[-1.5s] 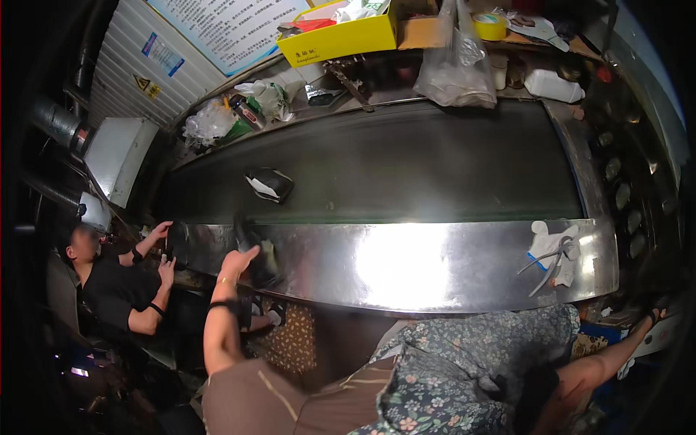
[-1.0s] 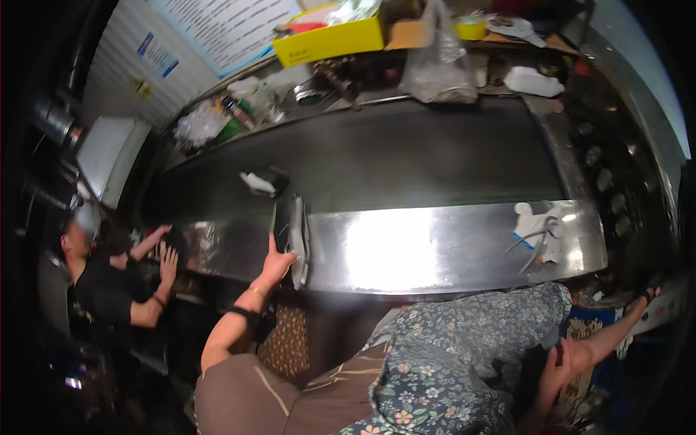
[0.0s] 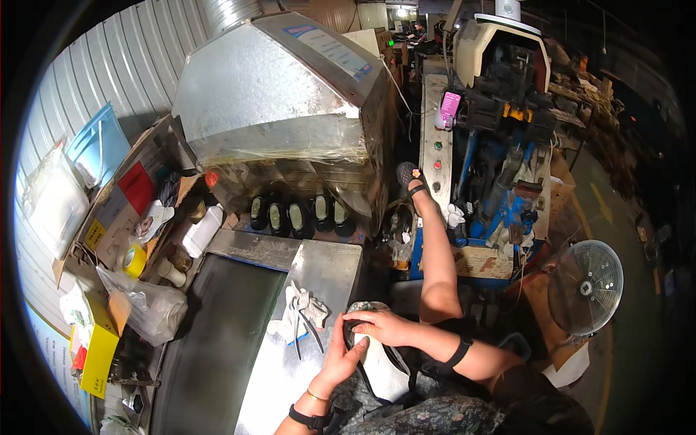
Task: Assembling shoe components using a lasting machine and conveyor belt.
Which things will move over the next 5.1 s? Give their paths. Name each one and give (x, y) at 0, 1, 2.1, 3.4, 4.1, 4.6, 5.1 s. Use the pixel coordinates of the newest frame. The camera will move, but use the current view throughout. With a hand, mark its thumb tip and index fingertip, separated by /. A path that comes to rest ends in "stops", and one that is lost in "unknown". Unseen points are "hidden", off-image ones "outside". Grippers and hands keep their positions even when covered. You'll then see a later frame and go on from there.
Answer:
black shoe on green last with white insole: (378, 361) (368, 361) (356, 355) (360, 353) (458, 242) (538, 160) (536, 151)
left hand: (366, 342)/(342, 314) (359, 335)/(350, 317) (341, 349)/(336, 346) (328, 337)/(348, 330) (354, 344)/(353, 341) (357, 337)/(355, 337) (361, 331)/(359, 331)
right hand: (357, 330)/(345, 315) (373, 340)/(375, 344) (366, 353)/(374, 330) (360, 395)/(380, 343) (476, 281)/(480, 243) (528, 164)/(535, 142) (528, 163)/(533, 138)

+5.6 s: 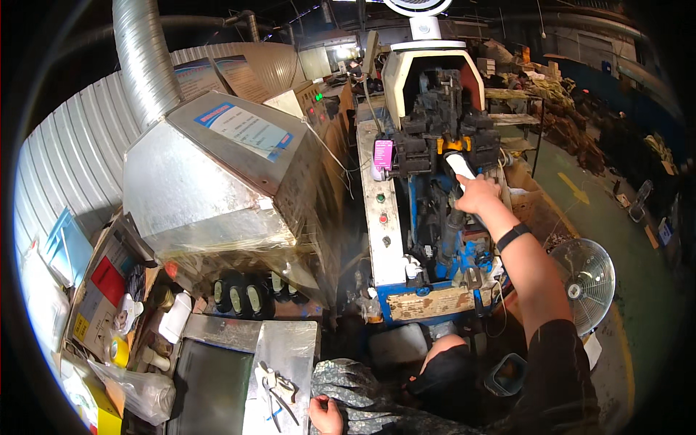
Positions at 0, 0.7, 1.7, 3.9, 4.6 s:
black shoe on green last with white insole: (464, 177) (451, 173) hidden (431, 252) (431, 252)
black shoe on green last with white insole: outside outside outside (322, 430) (330, 426)
left hand: (331, 399)/(328, 399) (332, 400)/(330, 400) outside (327, 408)/(314, 395) (320, 406)/(317, 396)
right hand: (460, 210)/(460, 180) (451, 199)/(457, 170) (426, 226)/(428, 222) (366, 415)/(368, 411) (346, 408)/(347, 412)

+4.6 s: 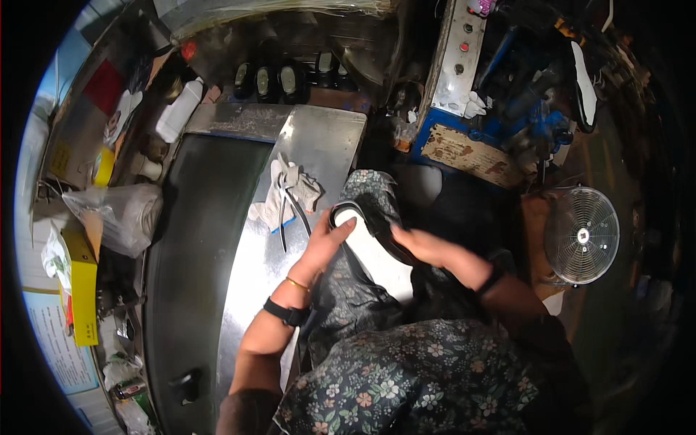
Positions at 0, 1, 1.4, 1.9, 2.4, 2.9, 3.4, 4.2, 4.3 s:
black shoe on green last with white insole: (584, 85) (584, 85) (584, 85) (589, 73) (575, 71) (397, 274) (359, 146) (313, 83) (318, 84)
black shoe on green last with white insole: (374, 250) (357, 250) (364, 236) (272, 250) (269, 260) (269, 260) (271, 246) (266, 243) (266, 242)
left hand: (354, 220)/(348, 207) (347, 241)/(335, 228) (377, 283)/(357, 248) (302, 303)/(280, 282) (362, 264)/(355, 242) (389, 264)/(375, 233) (293, 277)/(253, 261) (287, 266)/(254, 254) (285, 266)/(253, 253)
right hand: (385, 230)/(377, 237) (369, 245)/(377, 219) (386, 225)/(380, 208) (561, 84)/(577, 69) (564, 124)/(586, 97) (445, 246)/(413, 222) (399, 150)/(395, 125) (306, 109)/(314, 93) (309, 119)/(313, 105)

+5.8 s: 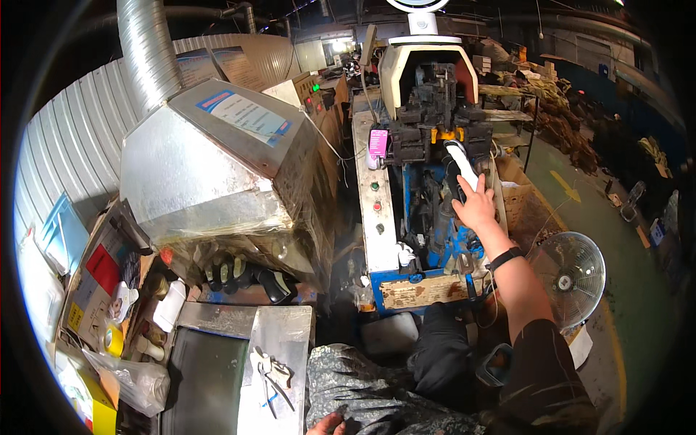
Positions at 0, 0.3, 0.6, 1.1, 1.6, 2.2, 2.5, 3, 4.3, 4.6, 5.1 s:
black shoe on green last with white insole: (461, 169) (461, 168) (448, 153) hidden hidden hidden hidden hidden (465, 185) (465, 185) (462, 173)
black shoe on green last with white insole: outside outside outside outside (225, 404) (321, 419) (320, 411) (332, 408) (324, 405) (282, 411) (264, 414)
left hand: (344, 425)/(339, 415) (344, 424)/(336, 413) (305, 433)/(294, 425) outside (252, 424)/(250, 407) (332, 388)/(307, 371) (318, 380)/(306, 363) (325, 383)/(319, 374) (340, 424)/(317, 420) (288, 425)/(282, 416) outside/(287, 429)
right hand: (457, 205)/(460, 177) (457, 199)/(459, 173) (451, 177)/(453, 158) (410, 262)/(400, 248) (310, 348)/(301, 331) (320, 382)/(314, 371) (347, 388)/(345, 383) (341, 390)/(349, 386) (334, 401)/(344, 382) (338, 364)/(336, 354) (462, 198)/(473, 170)

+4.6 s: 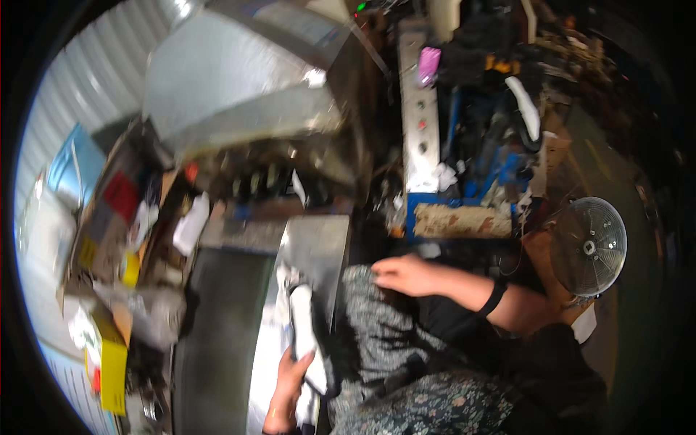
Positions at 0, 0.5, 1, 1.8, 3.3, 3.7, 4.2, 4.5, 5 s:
black shoe on green last with white insole: (523, 111) (518, 102) (354, 299) (298, 219) (269, 195) stops
black shoe on green last with white insole: (309, 335) (288, 339) (283, 349) (290, 339) (517, 92) (517, 93) (504, 76) (502, 69) (288, 191)
left hand: (313, 351)/(306, 341) (326, 372)/(310, 357) (314, 304)/(332, 282) (288, 359)/(264, 347) (353, 348)/(350, 339) (358, 351)/(355, 340) (347, 353)/(343, 348) (310, 340)/(298, 330) (290, 299)/(274, 288)
right hand: (378, 282)/(374, 270) (516, 126)/(529, 102) (407, 345)/(399, 274) (290, 214)/(295, 201) (514, 125)/(511, 99) (509, 128)/(512, 99) (503, 103)/(504, 80) (508, 86)/(503, 67) (323, 207)/(309, 196)

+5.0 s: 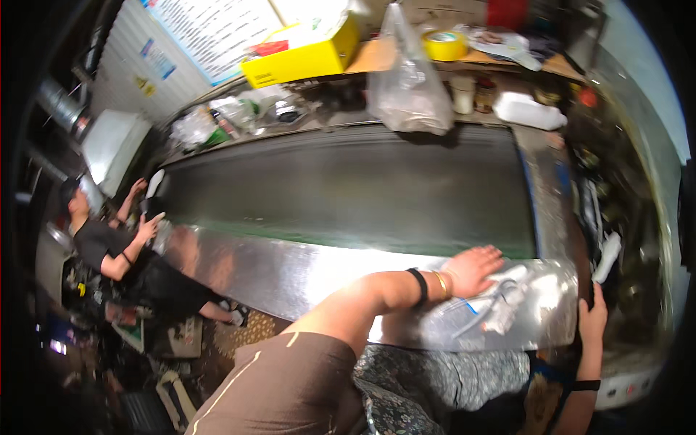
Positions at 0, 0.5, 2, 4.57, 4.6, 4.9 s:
black shoe on green last with white insole: (606, 259) (600, 228) hidden hidden hidden hidden
left hand: (490, 284)/(501, 261) (491, 289)/(500, 264) (498, 335)/(514, 330) outside outside unknown
right hand: (586, 303)/(597, 282) (595, 238)/(605, 226) outside outside outside unknown

